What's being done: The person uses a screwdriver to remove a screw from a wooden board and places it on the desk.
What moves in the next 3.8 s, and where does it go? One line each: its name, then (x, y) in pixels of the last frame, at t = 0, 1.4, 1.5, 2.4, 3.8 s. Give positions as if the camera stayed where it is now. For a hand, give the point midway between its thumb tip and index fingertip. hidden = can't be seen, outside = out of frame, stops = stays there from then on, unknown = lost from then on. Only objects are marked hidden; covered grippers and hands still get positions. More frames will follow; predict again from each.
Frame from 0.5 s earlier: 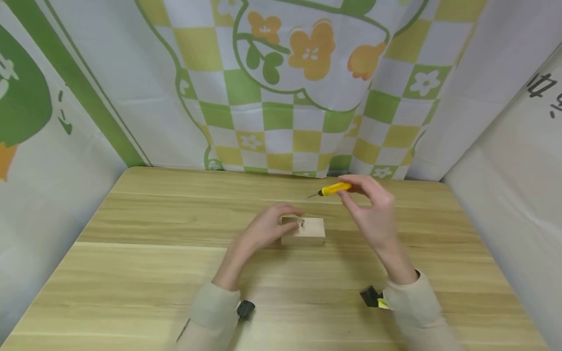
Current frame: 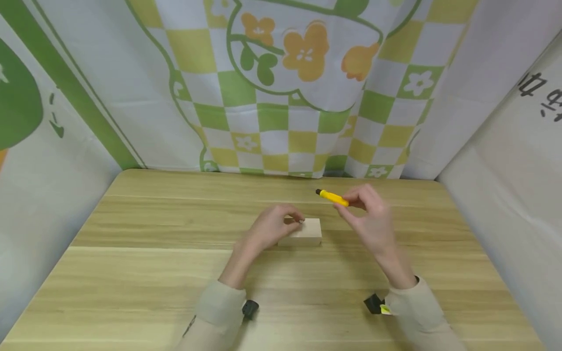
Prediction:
yellow-handled screwdriver: (331, 197) (346, 210) (346, 210) (343, 225) (340, 231)
small metal screw: (301, 223) (295, 220) (291, 216) (267, 218) hidden
left hand: (295, 223) (287, 215) (284, 214) (262, 219) (255, 233)
right hand: (331, 202) (344, 216) (344, 216) (333, 233) (330, 242)

